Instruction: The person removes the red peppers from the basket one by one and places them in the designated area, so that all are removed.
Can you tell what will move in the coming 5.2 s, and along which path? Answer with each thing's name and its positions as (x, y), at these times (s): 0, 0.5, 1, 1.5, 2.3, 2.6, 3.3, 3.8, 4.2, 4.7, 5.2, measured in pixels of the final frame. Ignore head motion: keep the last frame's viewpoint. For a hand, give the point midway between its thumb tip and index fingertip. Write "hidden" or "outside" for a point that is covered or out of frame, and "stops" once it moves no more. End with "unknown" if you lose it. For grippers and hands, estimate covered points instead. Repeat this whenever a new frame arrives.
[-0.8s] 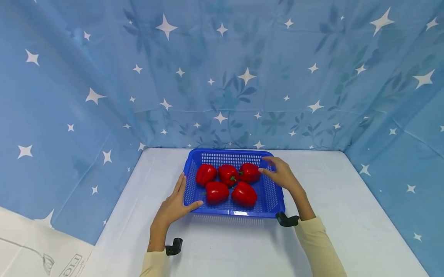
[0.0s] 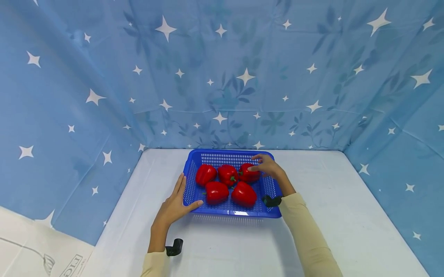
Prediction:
red bell pepper: (250, 173) (250, 173) (249, 173) (248, 174) (249, 174) (250, 173) (249, 171) (249, 167) (254, 160) (273, 154) (290, 157)
right hand: (254, 164) (252, 166) (250, 168) (248, 171) (250, 171) (251, 170) (248, 168) (251, 164) (257, 156) (279, 150) (298, 153)

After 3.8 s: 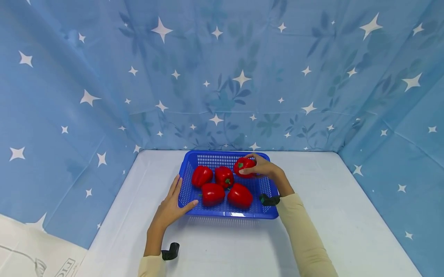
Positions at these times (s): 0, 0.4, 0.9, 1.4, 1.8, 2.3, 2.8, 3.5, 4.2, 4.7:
red bell pepper: (245, 168) (250, 161) (269, 155) (286, 158) (290, 164) (290, 170) stops
right hand: (247, 165) (254, 157) (275, 151) (293, 154) (298, 161) (297, 167) (294, 168) (297, 168) stops

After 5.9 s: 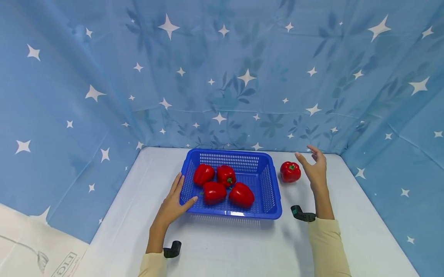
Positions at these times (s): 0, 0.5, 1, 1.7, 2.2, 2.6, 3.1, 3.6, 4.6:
red bell pepper: (241, 195) (241, 195) (241, 195) (241, 195) (242, 197) (242, 196) (242, 196) (243, 195) (246, 186)
right hand: (307, 150) (275, 156) (255, 170) (245, 183) (243, 190) (241, 190) (240, 192) (241, 191) (246, 182)

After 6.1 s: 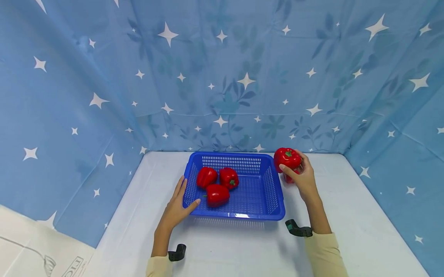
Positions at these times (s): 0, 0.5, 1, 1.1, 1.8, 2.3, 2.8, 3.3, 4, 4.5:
red bell pepper: (287, 160) (312, 160) (320, 167) (320, 168) (315, 174) (314, 175) stops
right hand: (294, 158) (319, 158) (326, 163) (325, 164) (320, 170) (319, 173) (319, 173) (320, 174) (320, 176) (328, 175)

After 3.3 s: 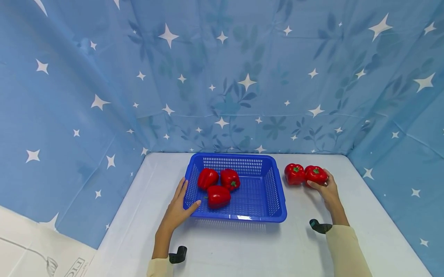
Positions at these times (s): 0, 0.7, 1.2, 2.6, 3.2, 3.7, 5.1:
right hand: (322, 176) (322, 178) (330, 177) (300, 147) (262, 155) (248, 163) (234, 173)

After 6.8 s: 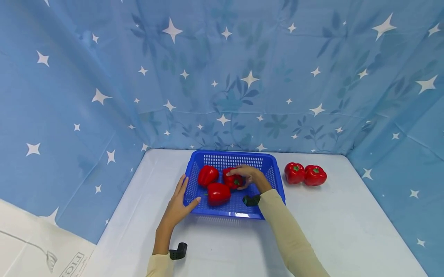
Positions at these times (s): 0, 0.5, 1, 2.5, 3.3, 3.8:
red bell pepper: (233, 178) (236, 177) (238, 175) (258, 163) (268, 160) (276, 161)
right hand: (233, 173) (236, 172) (238, 169) (262, 159) (277, 159) (284, 158)

